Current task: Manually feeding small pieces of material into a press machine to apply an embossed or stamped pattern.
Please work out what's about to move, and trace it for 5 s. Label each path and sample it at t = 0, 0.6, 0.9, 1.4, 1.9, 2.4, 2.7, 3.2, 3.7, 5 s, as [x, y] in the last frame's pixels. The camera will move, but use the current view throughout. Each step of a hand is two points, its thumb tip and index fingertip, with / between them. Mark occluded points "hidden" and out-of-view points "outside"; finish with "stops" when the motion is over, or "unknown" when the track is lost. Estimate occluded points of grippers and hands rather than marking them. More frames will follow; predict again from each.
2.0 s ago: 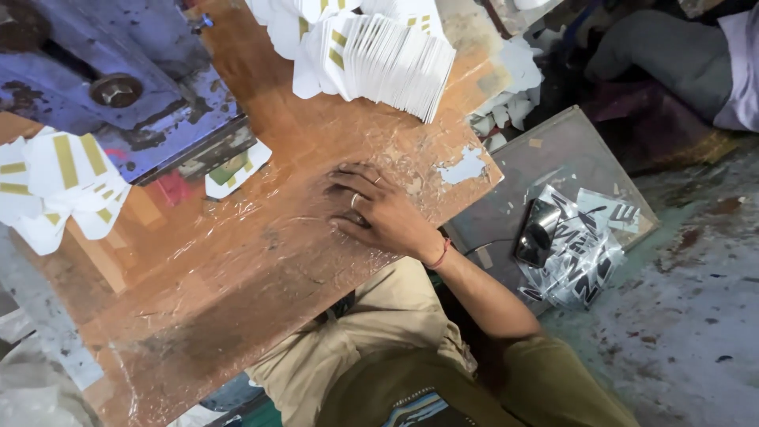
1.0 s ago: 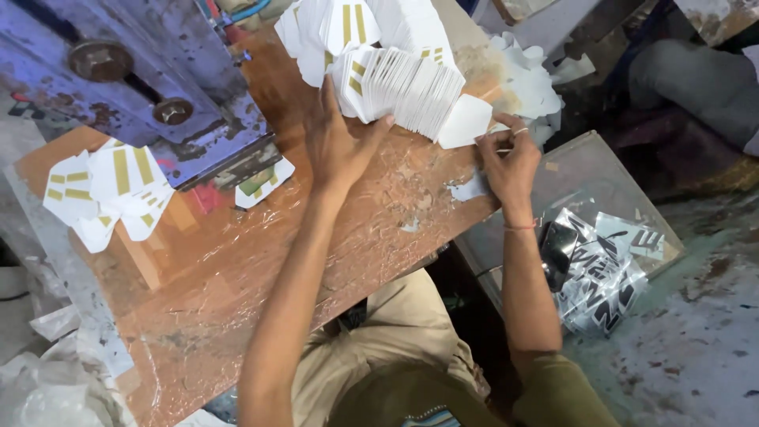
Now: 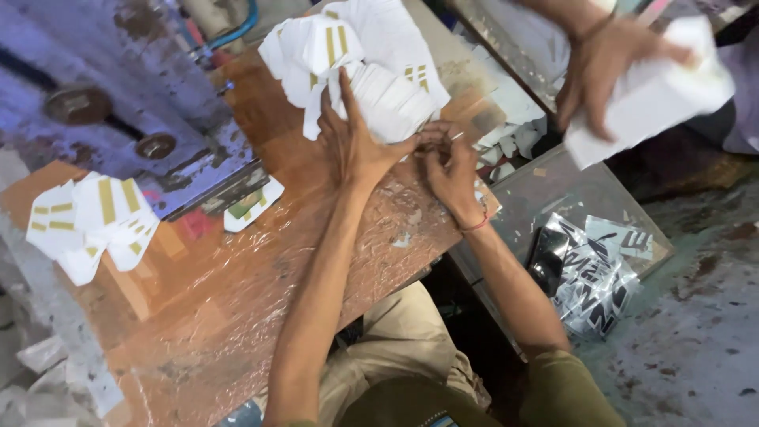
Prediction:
fanned stack of white gold-striped pieces: [385, 104] [388, 114] [385, 114] [387, 118] [381, 109] [367, 108] [370, 112] [365, 113] [368, 117] [360, 141]
left hand: [413, 144]/[335, 73] [403, 145]/[352, 81] [399, 152]/[352, 82] [403, 159]/[353, 80] [403, 143]/[332, 76] [402, 137]/[330, 89] [400, 139]/[328, 94] [370, 137]/[316, 102] [399, 159]/[364, 125] [55, 259]/[48, 275]
right hand: [437, 151]/[427, 130] [416, 150]/[441, 112] [410, 157]/[424, 103] [405, 167]/[417, 102] [397, 159]/[417, 100] [398, 152]/[409, 100] [398, 148]/[403, 100] [389, 156]/[411, 109] [396, 139]/[410, 101] [386, 220]/[382, 217]

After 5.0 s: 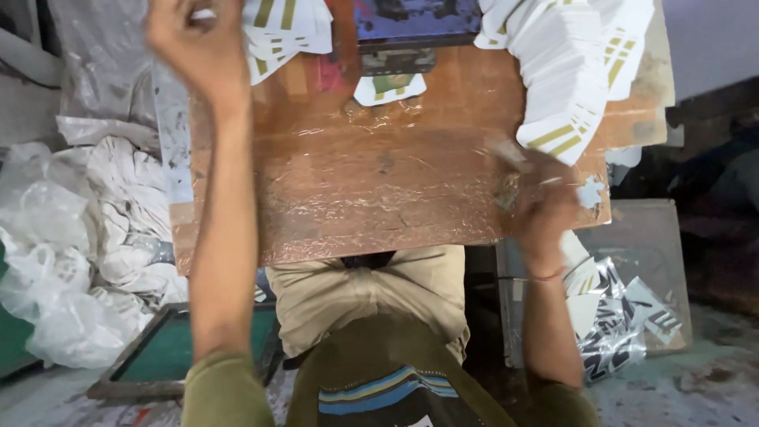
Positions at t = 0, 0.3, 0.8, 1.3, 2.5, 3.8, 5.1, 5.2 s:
white gold-striped piece: [512, 157] [418, 156] [418, 153] [418, 153] [418, 153] [441, 90] [388, 80] [388, 80]
white gold-striped piece: hidden hidden hidden hidden hidden hidden [450, 144] [415, 134]
left hand: outside outside outside [322, 6]/[309, 8] outside [353, 63]/[358, 62] unknown
right hand: [522, 171]/[518, 166] [421, 188]/[417, 174] [360, 156]/[364, 99] [363, 169]/[368, 112] [422, 188]/[423, 155] [403, 180]/[419, 118] [459, 163]/[462, 154] [406, 177]/[410, 153]

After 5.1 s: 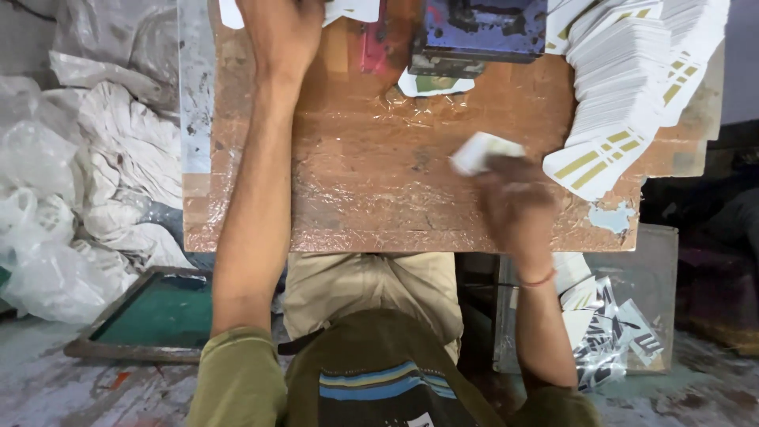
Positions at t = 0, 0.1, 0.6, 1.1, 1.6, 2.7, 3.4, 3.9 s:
white gold-striped piece: [435, 83] [435, 83] [408, 60] hidden hidden hidden hidden hidden
white gold-striped piece: [485, 154] [450, 141] [482, 85] [431, 82] [434, 88] hidden hidden hidden
white gold-striped piece: hidden hidden hidden [573, 169] [573, 166] [433, 79] [431, 86] [431, 86]
white gold-striped piece: hidden hidden hidden hidden hidden [578, 170] [570, 168] [455, 151]
right hand: [497, 176]/[501, 167] [440, 185]/[448, 161] [432, 167]/[453, 105] [402, 174]/[410, 115] [566, 176]/[573, 165] [407, 161]/[411, 100] [563, 184]/[577, 161] [433, 178]/[437, 154]

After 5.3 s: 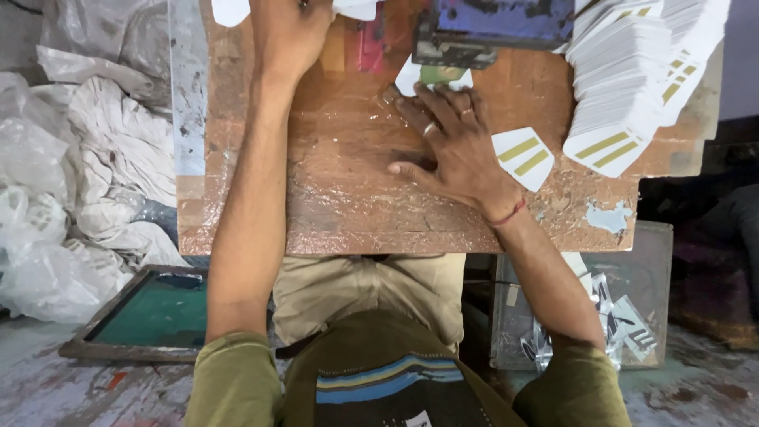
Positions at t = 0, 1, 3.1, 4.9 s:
white gold-striped piece: [522, 158] [463, 141] [432, 80] hidden
white gold-striped piece: hidden [606, 151] [446, 149] [429, 84]
white gold-striped piece: hidden hidden [606, 147] [443, 144]
left hand: outside [368, 25]/[368, 8] [391, 43]/[393, 24] [370, 31]/[369, 11]
right hand: [389, 173]/[403, 107] [436, 208]/[447, 169] [423, 218]/[433, 177] [433, 187]/[438, 162]

